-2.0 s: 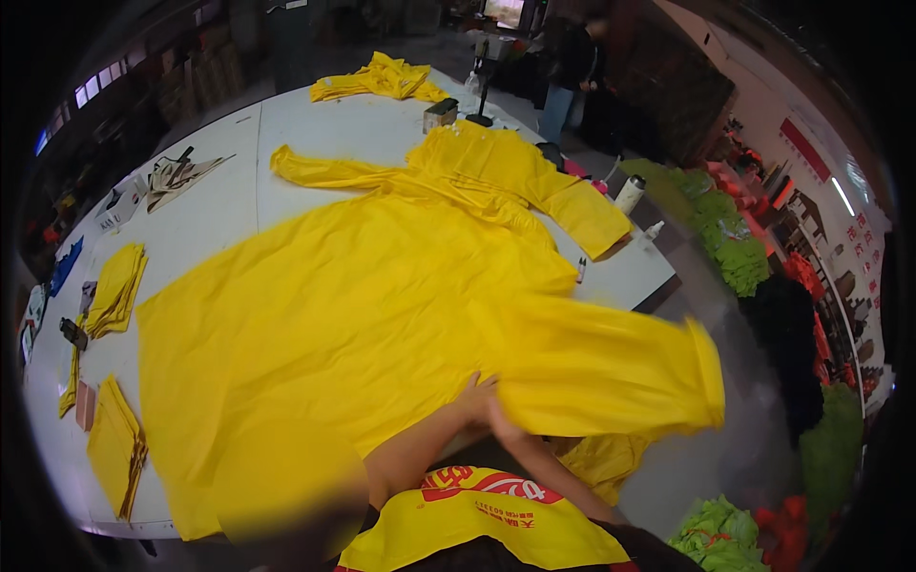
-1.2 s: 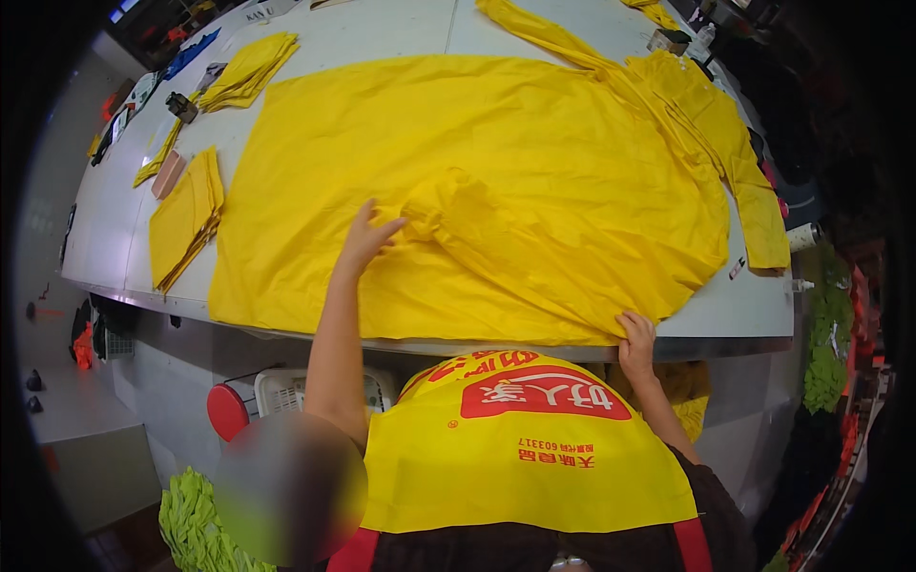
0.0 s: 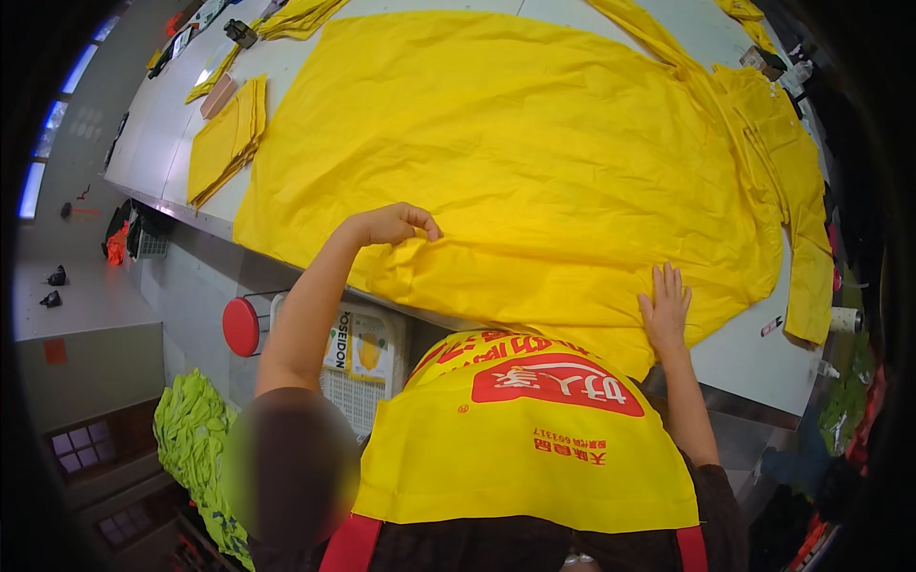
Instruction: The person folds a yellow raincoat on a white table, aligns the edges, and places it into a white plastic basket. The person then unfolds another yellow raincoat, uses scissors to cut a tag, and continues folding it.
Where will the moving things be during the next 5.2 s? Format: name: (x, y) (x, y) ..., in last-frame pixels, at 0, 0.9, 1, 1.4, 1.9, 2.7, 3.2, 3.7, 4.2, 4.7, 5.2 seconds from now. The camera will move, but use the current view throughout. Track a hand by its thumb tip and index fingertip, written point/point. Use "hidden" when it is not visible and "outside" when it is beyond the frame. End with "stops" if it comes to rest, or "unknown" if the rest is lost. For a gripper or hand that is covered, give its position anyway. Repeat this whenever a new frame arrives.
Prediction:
yellow raincoat: (512, 172) (495, 172) (491, 173) (498, 172) (497, 187) (506, 200) (511, 158) (530, 170) (550, 178) (523, 165) (580, 201)
left hand: (412, 240)/(433, 243) (380, 225)/(375, 230) (396, 227)/(387, 227) (398, 238)/(389, 235) (320, 255)/(298, 253) (263, 264)/(262, 247) (326, 132)/(312, 138) (343, 184)/(322, 172) (476, 175)/(460, 142) (638, 145)/(636, 112) (641, 141)/(638, 104)

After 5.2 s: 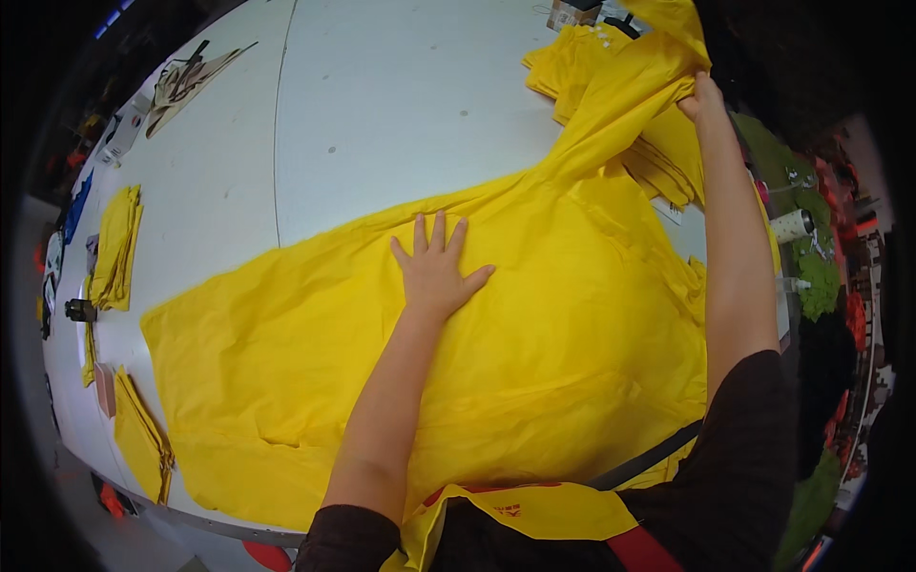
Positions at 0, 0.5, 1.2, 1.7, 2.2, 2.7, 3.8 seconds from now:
yellow raincoat: (465, 343) (440, 377) (412, 354) (414, 354) (399, 363) (405, 363) (440, 358)
left hand: (489, 267)/(462, 218) (443, 286)/(431, 257) (268, 297)/(262, 302) (195, 306)/(195, 293) (254, 378)/(258, 367) (273, 355)/(280, 335) (229, 356)/(235, 363)
right hand: (682, 62)/(665, 53) (464, 334)/(426, 328) (635, 254)/(629, 222) (634, 252)/(625, 223) (638, 252)/(629, 225) (588, 240)/(605, 213) (667, 277)/(669, 258)

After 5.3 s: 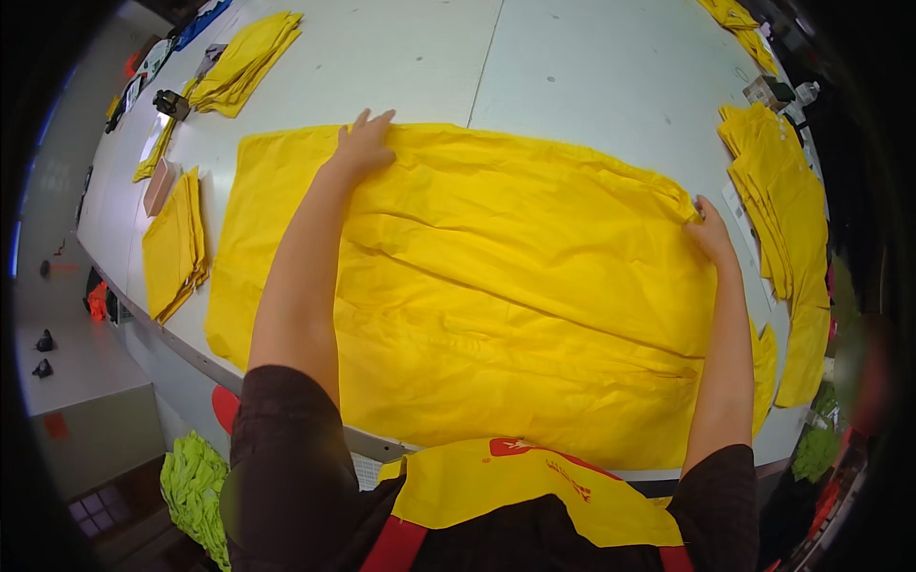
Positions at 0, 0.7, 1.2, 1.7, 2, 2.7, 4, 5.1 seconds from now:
yellow raincoat: (494, 286) (440, 389) (426, 373) (417, 359) (416, 356) (393, 350) (407, 372) (495, 387)
left hand: (383, 147)/(390, 112) (284, 334)/(284, 331) (305, 383)/(302, 366) (250, 371)/(250, 358) (344, 338)/(336, 303) (255, 324)/(253, 317) (335, 378)/(317, 353) (342, 446)/(336, 436)
right hand: (689, 221)/(694, 195) (684, 441)/(683, 428) (609, 444)/(601, 422) (667, 406)/(668, 380) (400, 394)/(386, 362) (295, 276)/(313, 245) (315, 280)/(337, 276) (281, 344)/(286, 333)

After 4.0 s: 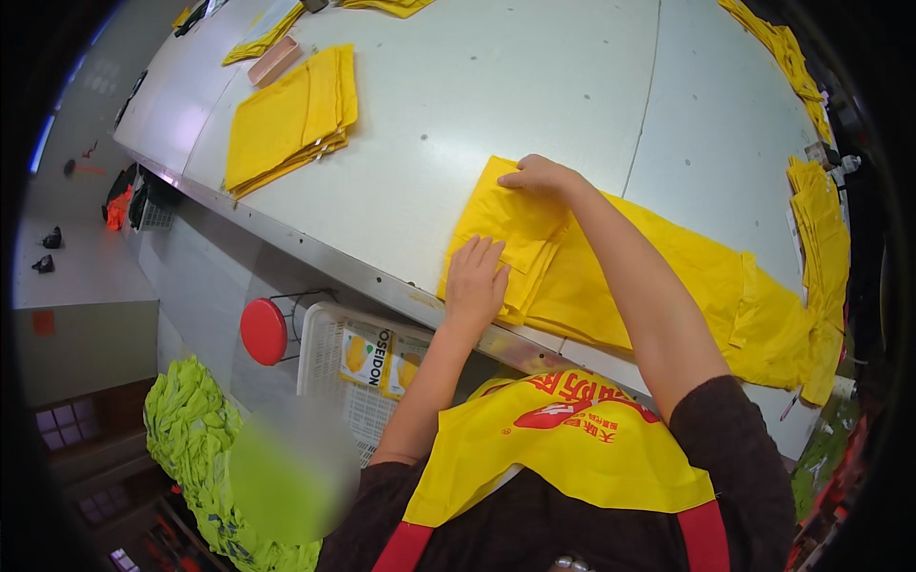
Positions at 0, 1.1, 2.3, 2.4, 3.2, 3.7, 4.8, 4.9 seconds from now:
yellow raincoat: (587, 279) (676, 294) (660, 308) (661, 309) (670, 308) (677, 319) stops
left hand: (511, 272)/(499, 242) (558, 324)/(568, 307) (560, 296)/(560, 270) (560, 295)/(561, 269) (558, 296)/(563, 277) (536, 346)/(546, 333) (617, 311)/(618, 266) unknown
right hand: (505, 176)/(518, 182) (476, 217)/(475, 212) (750, 332)/(748, 330) (748, 325)/(750, 322) (743, 345)/(740, 351) (753, 362)/(761, 353) (694, 353)/(684, 361) (692, 347)/(686, 352)

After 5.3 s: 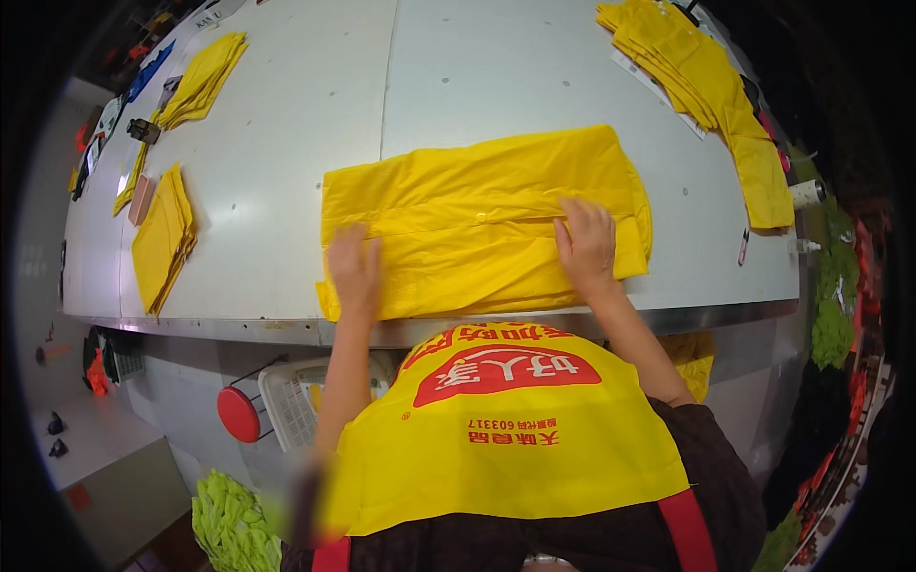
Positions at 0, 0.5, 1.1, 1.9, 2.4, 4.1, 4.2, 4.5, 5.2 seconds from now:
yellow raincoat: (484, 217) (483, 225) (571, 236) (553, 224) (511, 214) (507, 231) (503, 230) (496, 225) (527, 238)
left hand: (381, 249)/(360, 224) (335, 248)/(337, 249) (579, 229)/(582, 192) (536, 236)/(521, 187) (432, 272)/(443, 241) (472, 281)/(476, 271) (481, 275)/(480, 266) (505, 250)/(500, 234) (189, 220)/(183, 226)
right hand: (554, 224)/(564, 203) (469, 219)/(486, 180) (502, 219)/(483, 207) (660, 249)/(652, 251) (570, 257)/(550, 249) (511, 188)/(518, 193) (512, 201)/(510, 203) (493, 276)/(493, 209) (534, 257)/(534, 218)

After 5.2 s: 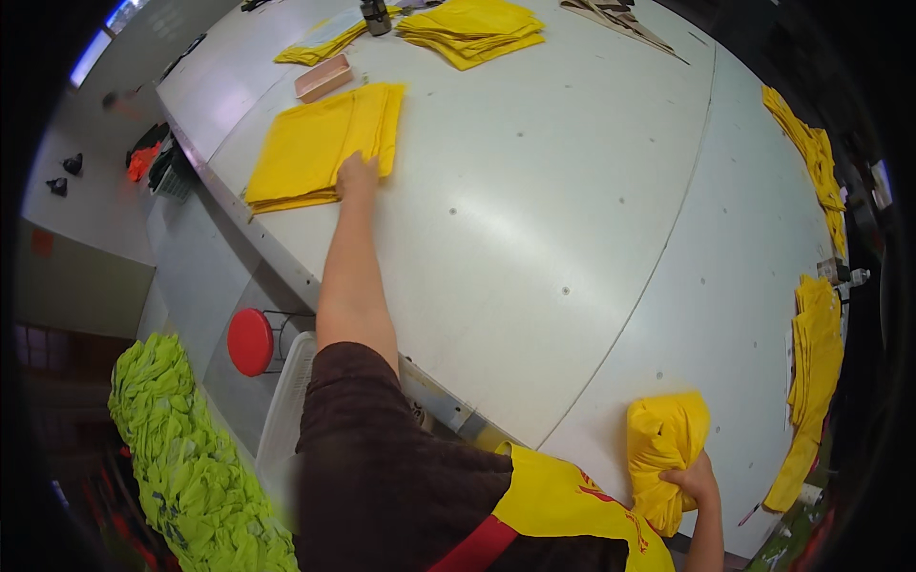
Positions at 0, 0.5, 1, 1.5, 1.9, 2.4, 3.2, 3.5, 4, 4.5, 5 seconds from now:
yellow raincoat: (666, 455) (667, 456) (699, 474) (689, 466) (644, 446) (648, 432) (673, 465) (660, 457) (630, 453) (649, 442) (665, 433)
yellow zippered pouch: (326, 143) (393, 199) (614, 370) (610, 374) (621, 336) (660, 353) (735, 326) (732, 360) (699, 390) (721, 382) (712, 388)
left hand: (373, 159)/(359, 157) (449, 238)/(445, 239) (593, 418)/(597, 406) (593, 411)/(592, 405) (580, 367)/(577, 369) (621, 416)/(625, 412) (651, 423)/(661, 391) (624, 456)/(641, 425) (558, 470)/(576, 453) (600, 453)/(600, 438) (636, 457)/(639, 446)
right hand: (663, 474)/(677, 442) (669, 477)/(677, 445) (703, 481)/(714, 454) (695, 477)/(710, 440) (650, 461)/(655, 425) (653, 432)/(669, 397) (705, 436)/(699, 395) (701, 420)/(702, 389) (705, 392)/(699, 373) (722, 385)/(715, 368) (720, 364)/(714, 350)

